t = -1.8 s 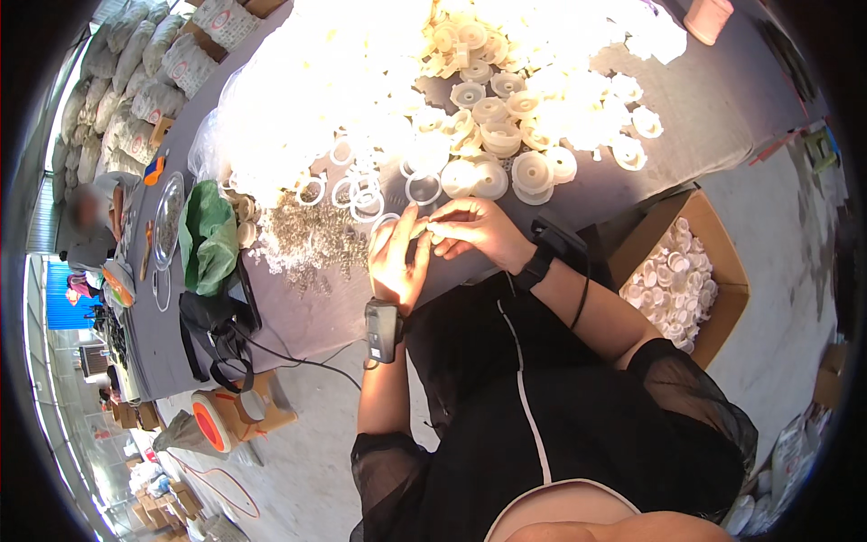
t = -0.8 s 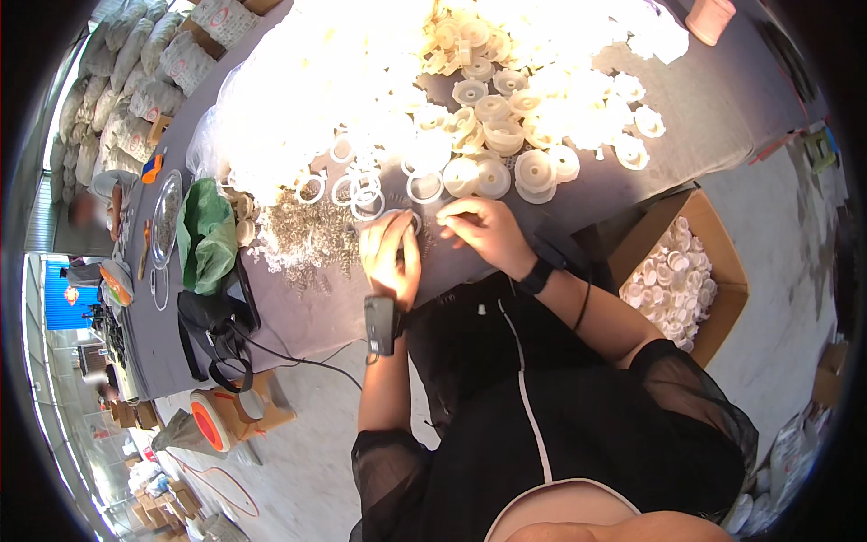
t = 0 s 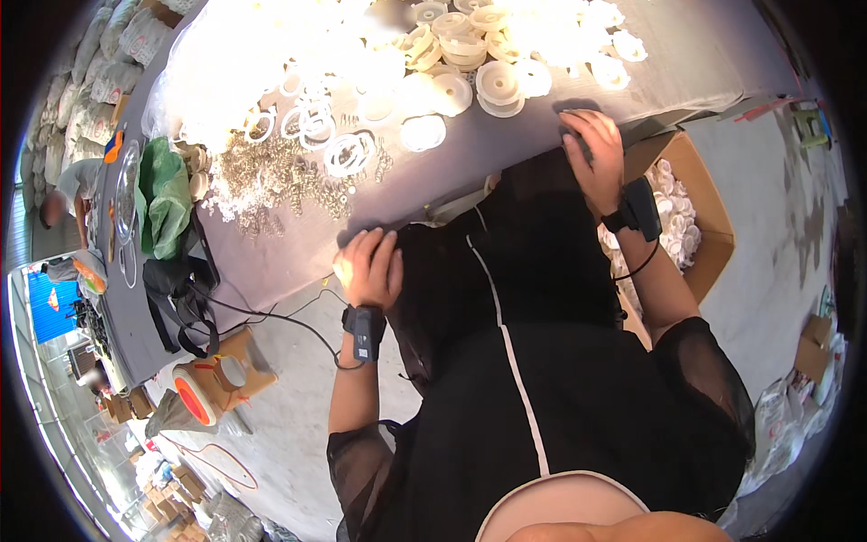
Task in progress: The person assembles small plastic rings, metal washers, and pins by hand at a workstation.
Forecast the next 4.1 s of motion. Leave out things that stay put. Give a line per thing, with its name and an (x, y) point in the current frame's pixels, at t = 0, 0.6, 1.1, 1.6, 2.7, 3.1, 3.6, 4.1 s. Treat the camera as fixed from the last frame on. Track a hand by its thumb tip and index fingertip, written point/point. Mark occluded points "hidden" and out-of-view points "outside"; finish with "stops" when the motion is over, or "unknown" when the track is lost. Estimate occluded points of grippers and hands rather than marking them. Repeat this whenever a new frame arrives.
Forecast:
small white plastic pin: hidden hidden hidden hidden hidden (338, 196) (402, 184) (470, 139)
small metal spring: hidden hidden hidden (397, 260) (323, 220) (350, 209) (402, 193) (460, 136)
left hand: (392, 252)/(389, 232) (431, 265)/(433, 260) (373, 250)/(366, 246) (389, 267)/(386, 261) (323, 234)/(316, 227) (345, 225)/(338, 218) (391, 203)/(386, 194) (427, 128)/(426, 113)
right hand: (566, 142)/(563, 126) (549, 142)/(545, 125) (563, 134)/(561, 124) (421, 264)/(408, 247) (316, 126)/(326, 117) (345, 193)/(338, 185) (407, 179)/(401, 174) (478, 149)/(461, 139)

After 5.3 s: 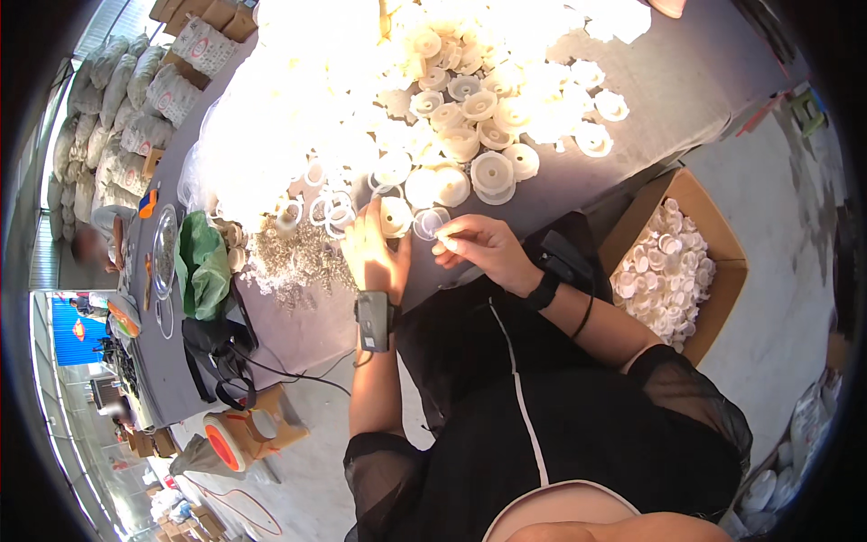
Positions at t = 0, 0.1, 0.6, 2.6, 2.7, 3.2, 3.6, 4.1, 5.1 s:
white round plastic cap: (393, 217) (413, 226) (422, 241) (471, 226) (463, 233) (466, 238) (465, 255) (463, 267) (438, 330)
small white plastic pin: (440, 241) (430, 239) (421, 250) hidden hidden hidden hidden hidden hidden
left hand: (405, 236)/(379, 202) (412, 244)/(391, 206) (419, 263)/(408, 232) (342, 232)/(340, 221) (336, 212)/(335, 205) (379, 279)/(375, 275) (370, 284)/(366, 281) (370, 280)/(366, 283) (419, 326)/(422, 317)
right hand: (451, 240)/(438, 235) (443, 241)/(429, 237) (439, 249)/(423, 244) (469, 235)/(459, 229) (468, 232)/(456, 226) (470, 237)/(457, 229) (467, 254)/(453, 245) (467, 265)/(451, 253) (452, 325)/(442, 317)

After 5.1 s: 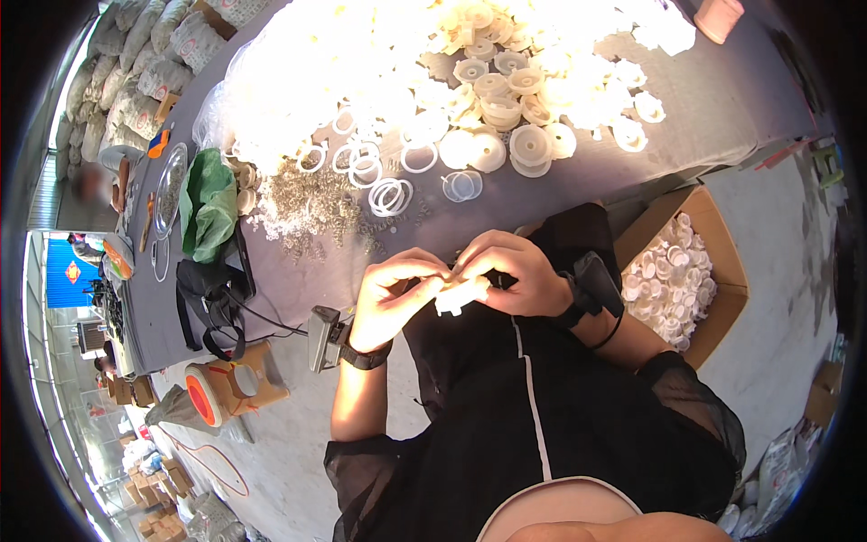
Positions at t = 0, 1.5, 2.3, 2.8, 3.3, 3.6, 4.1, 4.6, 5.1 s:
white round plastic cap: (461, 291) (477, 250) (651, 109) stops
white round plastic cap: (427, 127) (427, 127) (427, 127) (410, 133) (436, 206) stops
left hand: (440, 285)/(445, 275) (467, 266)/(461, 242) (422, 186)/(420, 162) (404, 156)/(404, 140) (405, 244)/(400, 237) (390, 231)/(384, 229) (316, 234)/(312, 234) (333, 227)/(331, 228) (441, 226)/(441, 220)
right hand: (474, 288)/(466, 278) (490, 240)/(490, 228) (657, 128)/(664, 118) (629, 158)/(631, 143) (456, 225)/(446, 214) (464, 220)/(453, 207) (464, 220)/(457, 211) (468, 212)/(461, 206) (454, 221)/(453, 214)

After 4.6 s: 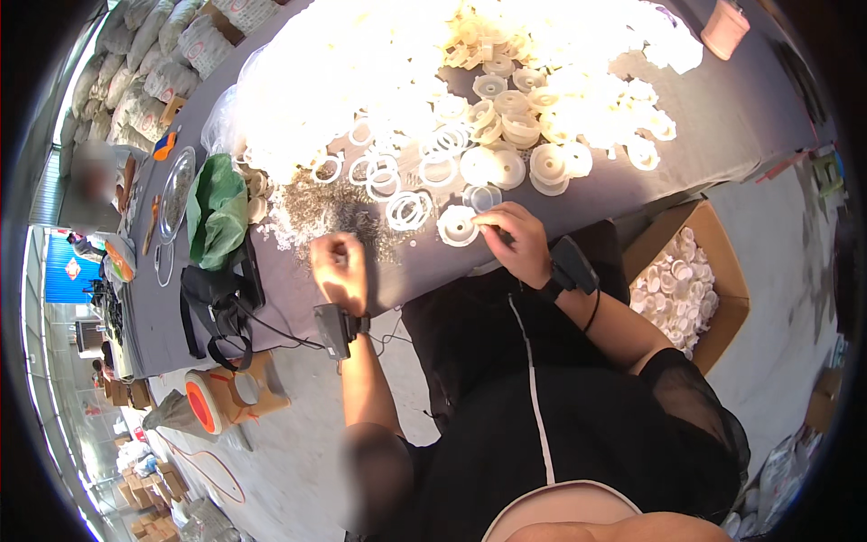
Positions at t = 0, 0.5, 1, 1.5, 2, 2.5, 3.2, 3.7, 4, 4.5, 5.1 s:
small white plastic pin: hidden hidden hidden hidden (398, 224) (457, 257) (491, 227) (503, 231) (455, 257) (463, 253) (483, 238)
left hand: (348, 239)/(346, 240) (462, 241)/(461, 235) (435, 258)/(433, 256) (428, 266)/(424, 264) (405, 259)/(399, 255) (440, 256)/(435, 248) (399, 183)/(400, 171) (413, 207)/(413, 198) (432, 238)/(427, 223) (456, 261)/(456, 247) (460, 238)/(447, 220)
right hand: (487, 228)/(480, 222) (474, 237)/(473, 230) (425, 190)/(425, 182) (400, 166)/(397, 163) (408, 226)/(408, 227) (466, 260)/(459, 256) (496, 235)/(493, 229) (511, 233)/(510, 230) (463, 260)/(451, 257) (470, 248)/(464, 247) (493, 240)/(483, 234)

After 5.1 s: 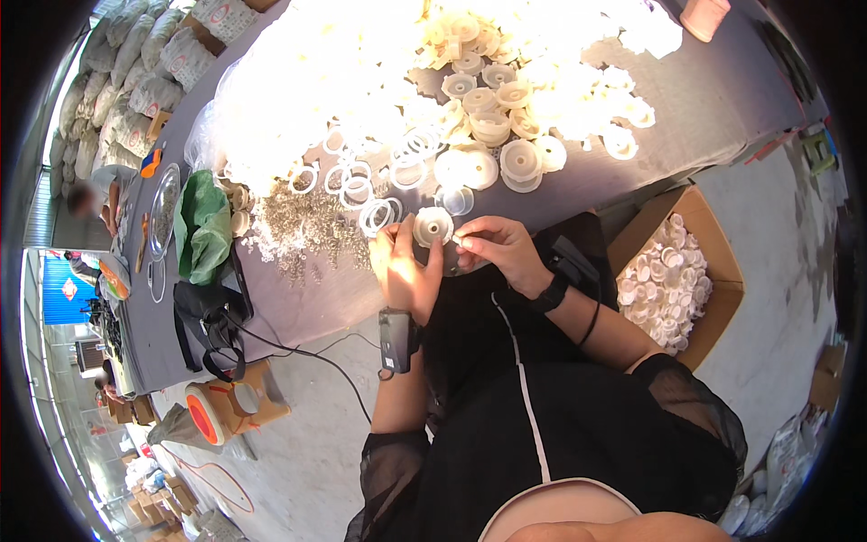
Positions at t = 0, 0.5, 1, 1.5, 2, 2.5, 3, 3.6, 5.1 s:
white round plastic cap: (432, 226) (441, 236) (450, 250) (459, 253) (458, 243) (462, 256) (467, 273) (456, 275) (473, 280)
left hand: (435, 241)/(421, 224) (437, 244)/(425, 226) (448, 266)/(442, 244) (456, 264)/(442, 235) (452, 253)/(442, 226) (454, 268)/(447, 240) (456, 285)/(454, 257) (452, 286)/(433, 254) (463, 295)/(456, 266)
right hand: (467, 242)/(457, 236) (458, 249)/(451, 243) (465, 249)/(464, 223) (464, 259)/(458, 243) (462, 253)/(461, 227) (470, 265)/(459, 240) (469, 284)/(459, 261) (470, 282)/(464, 253) (473, 287)/(461, 268)

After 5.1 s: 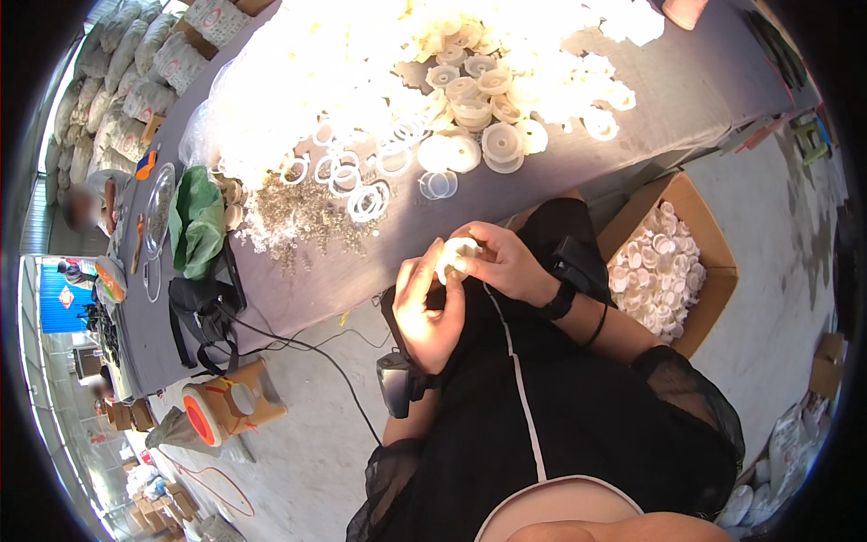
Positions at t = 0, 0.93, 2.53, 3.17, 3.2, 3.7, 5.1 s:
white round plastic cap: (458, 257) (471, 217) (513, 186) (478, 287) (479, 289) (475, 312) (480, 320)
left hand: (448, 273)/(440, 243) (364, 186)/(362, 178) (473, 156)/(472, 151) (462, 257)/(455, 249) (463, 259)/(455, 251) (457, 288)/(452, 279) (475, 350)/(466, 319)
right hand: (458, 264)/(447, 247) (480, 219)/(467, 215) (519, 187)/(512, 168) (492, 284)/(484, 275) (491, 286)/(485, 276) (484, 307)/(475, 295) (492, 313)/(485, 303)

